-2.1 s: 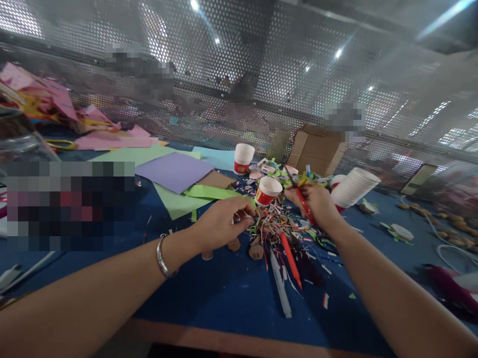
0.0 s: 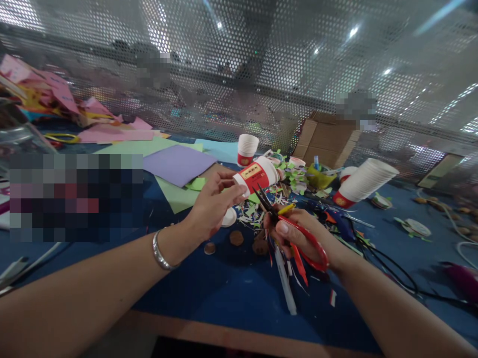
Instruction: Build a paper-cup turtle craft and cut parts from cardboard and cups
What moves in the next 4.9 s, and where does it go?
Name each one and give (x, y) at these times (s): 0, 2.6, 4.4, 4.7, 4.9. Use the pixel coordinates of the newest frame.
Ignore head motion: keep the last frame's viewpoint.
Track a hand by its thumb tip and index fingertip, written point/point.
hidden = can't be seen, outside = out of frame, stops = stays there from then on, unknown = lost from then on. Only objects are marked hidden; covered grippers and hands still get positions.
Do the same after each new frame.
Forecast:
red and white paper cup: (256, 177) (269, 188) (276, 191) stops
red-handled scissors: (291, 227) hidden (289, 236) stops
left hand: (248, 185)/(237, 177) (261, 206)/(250, 188) (266, 207)/(257, 193) (263, 210)/(258, 191) (263, 211)/(261, 189)

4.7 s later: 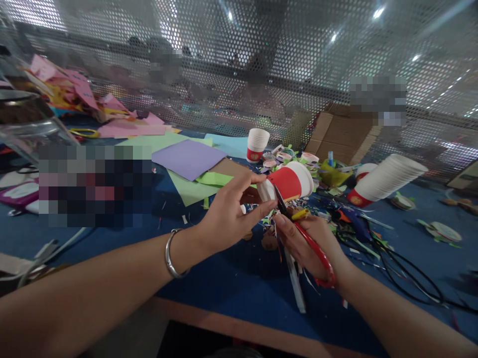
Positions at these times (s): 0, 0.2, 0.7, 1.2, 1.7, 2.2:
left hand: (274, 205)/(269, 185) (274, 206)/(273, 183) (275, 194)/(264, 184) (277, 210)/(268, 186) (276, 194)/(264, 177) (275, 208)/(269, 187)

